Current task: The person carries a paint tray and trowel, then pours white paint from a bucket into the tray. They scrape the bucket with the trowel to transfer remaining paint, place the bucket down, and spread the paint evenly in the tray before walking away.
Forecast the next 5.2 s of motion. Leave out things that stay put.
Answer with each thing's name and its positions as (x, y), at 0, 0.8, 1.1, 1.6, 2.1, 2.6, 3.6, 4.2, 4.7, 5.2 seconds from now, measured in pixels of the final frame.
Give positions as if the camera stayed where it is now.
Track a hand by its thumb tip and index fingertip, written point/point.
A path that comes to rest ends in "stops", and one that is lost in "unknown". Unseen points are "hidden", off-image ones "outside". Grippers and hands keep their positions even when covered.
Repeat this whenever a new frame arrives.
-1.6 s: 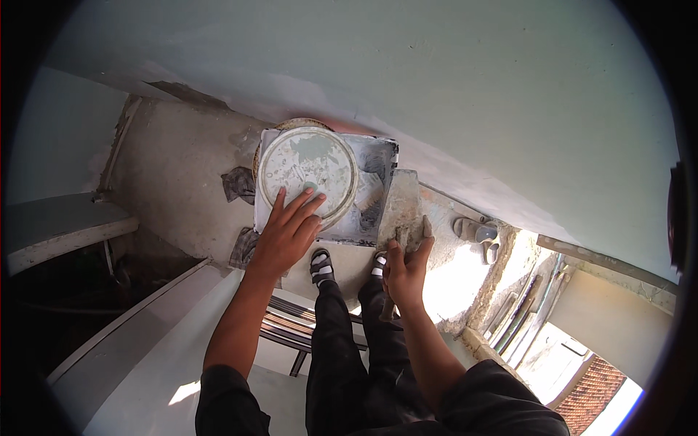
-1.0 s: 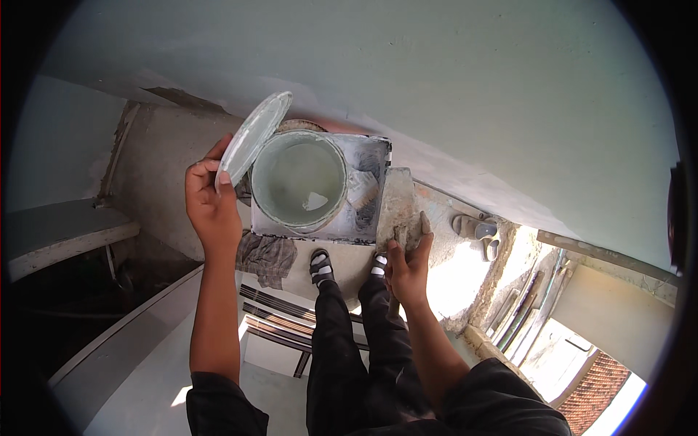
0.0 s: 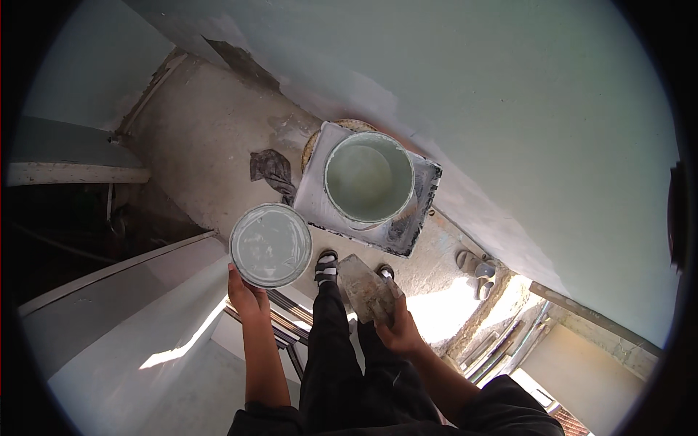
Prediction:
round white bucket lid: (270, 245) (258, 258) (261, 253) (224, 209) stops
cement-stained metal trowel: (366, 290) (282, 239) (287, 249) (279, 242) (261, 242) (229, 243) hidden hidden hidden hidden
wide paint-covered brush: (408, 199) (408, 199) (408, 199) (408, 199) (408, 199) (408, 199) (408, 199) (408, 199) (408, 199) (403, 183)
left hand: (230, 265)/(238, 255) (226, 278)/(230, 276) (228, 265)/(230, 267) (246, 275)/(255, 273) (279, 286)/(292, 288) (235, 253)/(242, 256) (241, 280)/(244, 279) (280, 214)/(290, 210) (306, 179)/(302, 184) (316, 181)/(308, 191)
right hand: (378, 322)/(394, 284) (294, 268)/(309, 239) (295, 274)/(308, 246) (286, 264)/(295, 253) (271, 263)/(277, 266) (317, 270)/(321, 272) (335, 275)/(338, 279) (397, 291)/(391, 292) (411, 264)/(402, 266) (400, 195)/(403, 198)

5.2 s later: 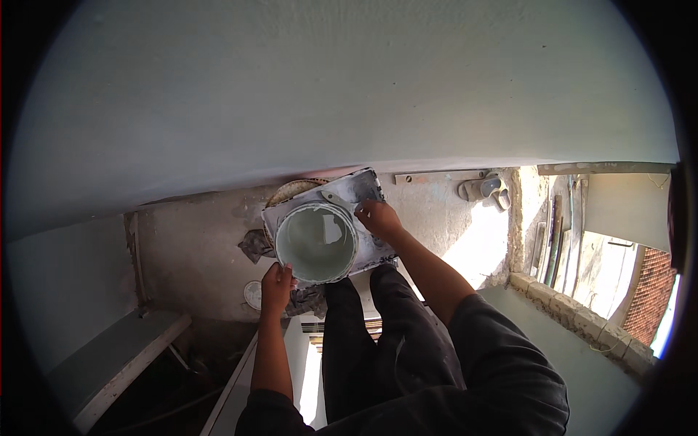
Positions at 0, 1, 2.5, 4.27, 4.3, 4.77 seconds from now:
small blue paint bucket: (315, 242) (267, 275) (291, 257) (297, 248) stops
wide paint-covered brush: (351, 207) (368, 218) (379, 220) stops
left hand: (289, 265)/(290, 274) (246, 305)/(243, 317) (276, 276)/(265, 289) (283, 264)/(271, 277) (284, 264)/(272, 278) unknown
right hand: (358, 215)/(363, 213) (374, 224)/(381, 213) (389, 222)/(389, 220) stops

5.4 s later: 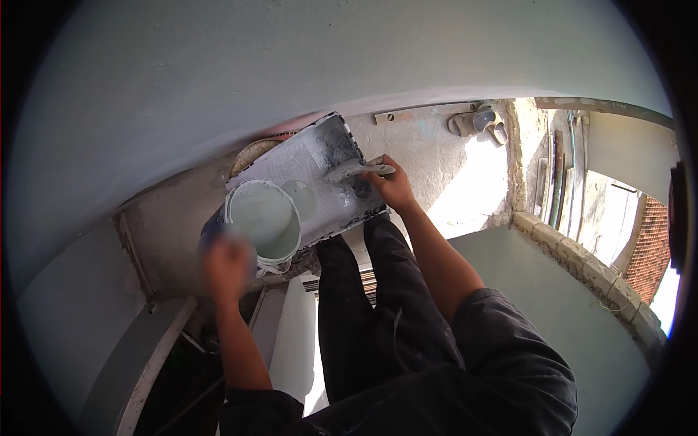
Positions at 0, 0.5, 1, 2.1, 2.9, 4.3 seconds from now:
small blue paint bucket: (255, 223) (255, 222) (251, 228) (256, 231) (257, 228) (238, 247)
left hand: (241, 239)/(231, 258) (244, 238)/(233, 257) (227, 247)/(220, 266) (240, 251)/(231, 267) (244, 245)/(233, 262) (228, 278)/(230, 289)

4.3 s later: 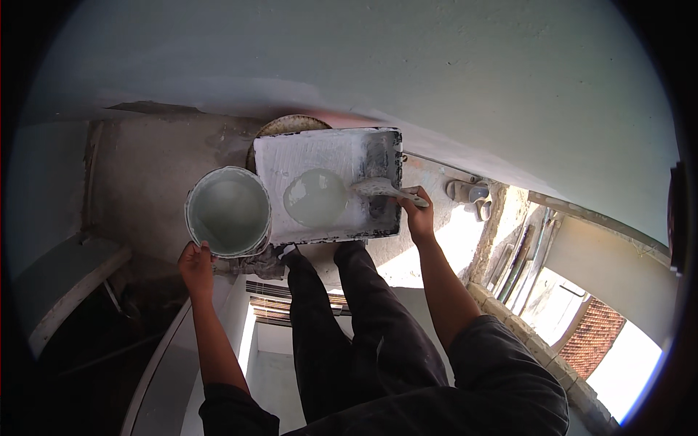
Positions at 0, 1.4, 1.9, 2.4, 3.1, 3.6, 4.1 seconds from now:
round white bucket lid: hidden (199, 243) (199, 243) (199, 243) (204, 241) (182, 254) (209, 234)
small blue paint bucket: (229, 213) (200, 226) (212, 218) (217, 224) stops
rectangular paint tray: (328, 185) (326, 181) (342, 178) (363, 175) (379, 173) (368, 178) (348, 179)
wide paint-covered brush: (385, 190) (370, 174) (374, 169) (388, 165) (396, 165) (393, 165) (379, 169)
left hand: (204, 241)/(202, 256) (204, 244)/(211, 253) (220, 238)/(227, 242) (216, 259)/(227, 258) (216, 252)/(223, 252) (185, 267)/(188, 270) (205, 252)/(205, 252)
right hand: (401, 198)/(402, 195) (388, 187)/(391, 181) (391, 178)/(395, 168) (404, 175)/(405, 163) (411, 177)/(413, 161) (409, 176)/(410, 165) (398, 179)/(400, 169)

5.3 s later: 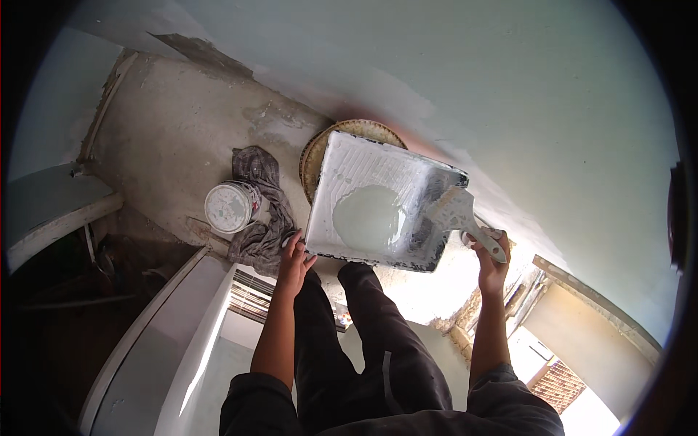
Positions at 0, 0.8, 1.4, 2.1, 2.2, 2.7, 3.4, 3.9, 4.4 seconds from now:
rectangular paint tray: (383, 203) (417, 249) (513, 320) (552, 342) (554, 340) (566, 335) (570, 334) (570, 341) (586, 348)
wide paint-covered brush: (461, 218) (483, 288) (524, 349) (545, 371) (545, 372) (552, 369) (560, 360) (563, 365) (569, 375)
left hand: (298, 243)/(301, 233) (315, 267)/(309, 250) (459, 298)/(452, 281) (542, 312)/(541, 297) (549, 308)/(547, 294) (573, 289)/(570, 284) (579, 293)/(575, 288) (576, 306)/(574, 301) (590, 322)/(588, 318)
right hand: (479, 244)/(483, 230) (484, 308)/(488, 296) (515, 371)/(524, 358) (534, 385)/(540, 377) (535, 385)/(539, 379) (545, 380)/(545, 377) (557, 364)/(555, 364) (558, 373)/(557, 371) (566, 381)/(567, 378)

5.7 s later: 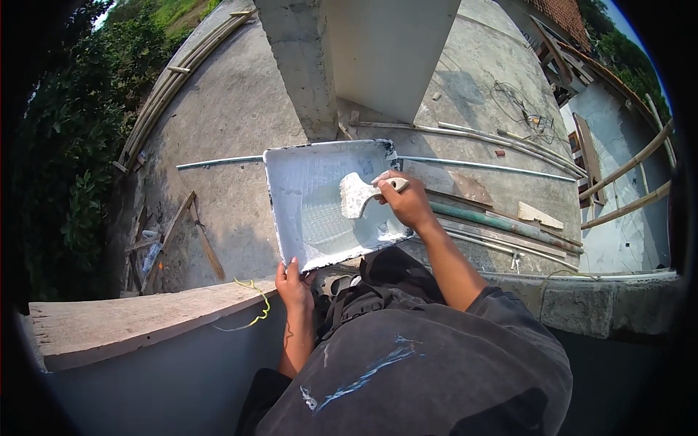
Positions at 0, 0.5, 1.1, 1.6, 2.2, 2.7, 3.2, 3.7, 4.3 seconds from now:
rectangular paint tray: (337, 203) (304, 166) (273, 151) (240, 154) (191, 198) (176, 226) (144, 212) (137, 230) (119, 272)
wide paint-covered brush: (364, 193) (348, 129) (314, 129) (239, 153) (191, 156) (169, 200) (130, 182) (122, 197) (103, 256)
left hand: (293, 259)/(293, 256) (275, 232)/(276, 228) (260, 213)/(261, 212) (237, 215)/(239, 216) (209, 254)/(212, 255) (200, 268)/(207, 270) (159, 245)/(166, 248) (148, 259)/(157, 261) (133, 304)/(140, 305)
right hand: (379, 184)/(375, 186) (354, 121)/(352, 124) (320, 120)/(319, 123) (247, 141)/(248, 142) (190, 145)/(194, 147) (164, 189)/(168, 191) (128, 169)/(130, 173) (119, 189)/(121, 192) (98, 248)/(101, 251)

